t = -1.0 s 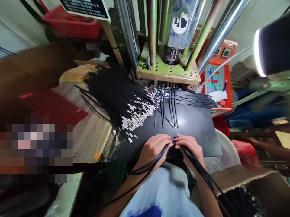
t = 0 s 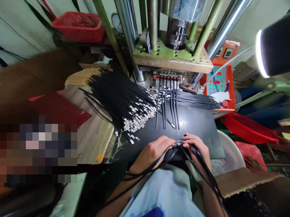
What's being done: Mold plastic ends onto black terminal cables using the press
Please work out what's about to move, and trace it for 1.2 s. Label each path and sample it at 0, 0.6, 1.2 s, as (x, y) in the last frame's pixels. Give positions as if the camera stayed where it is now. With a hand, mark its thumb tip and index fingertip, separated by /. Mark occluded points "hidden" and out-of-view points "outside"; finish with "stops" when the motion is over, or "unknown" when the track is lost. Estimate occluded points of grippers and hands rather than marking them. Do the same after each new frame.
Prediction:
bunch of black terminal cables: (147, 172) (149, 180) (152, 184)
bunch of black terminal cables: (203, 172) (204, 171) (209, 175)
left hand: (169, 147)/(176, 145) (162, 145)/(167, 143) (166, 145)/(166, 148)
right hand: (184, 145)/(183, 145) (184, 147)/(181, 146) (192, 145)/(192, 146)

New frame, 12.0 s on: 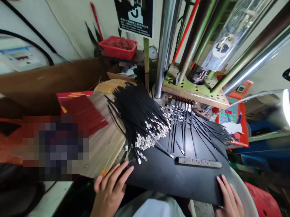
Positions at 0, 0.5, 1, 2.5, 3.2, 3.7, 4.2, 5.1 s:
slotted metal jig bar: (198, 162) (198, 162) (195, 166) (194, 184) (186, 181) (186, 183) (185, 174) (176, 179)
bunch of black terminal cables: hidden hidden hidden outside (203, 191) (201, 186) (199, 180) (209, 191)
left hand: (124, 178)/(133, 167) (122, 180)/(134, 169) (147, 157)/(134, 156) (174, 195)/(184, 193) (184, 185)/(183, 182) (182, 181)/(185, 183) (182, 181)/(181, 184) (165, 165)/(165, 166)
right hand: (220, 198)/(219, 179) (218, 195)/(222, 179) (203, 179)/(205, 160) (207, 192)/(204, 193) (198, 187)/(192, 180) unknown

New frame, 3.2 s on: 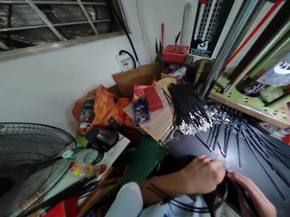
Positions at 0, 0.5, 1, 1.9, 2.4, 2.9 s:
slotted metal jig bar: (225, 173) (225, 175) (225, 168) (213, 167) (224, 169) (226, 170)
bunch of black terminal cables: (190, 206) (173, 198) (171, 194) (180, 189) (200, 211) (213, 216)
bunch of black terminal cables: (245, 199) (243, 193) (241, 187) (253, 206) outside outside
left hand: (222, 178)/(220, 176) (219, 175)/(221, 179) (218, 174)/(217, 177) (204, 150)/(204, 153) (203, 164)/(207, 166) (203, 167)/(211, 176)

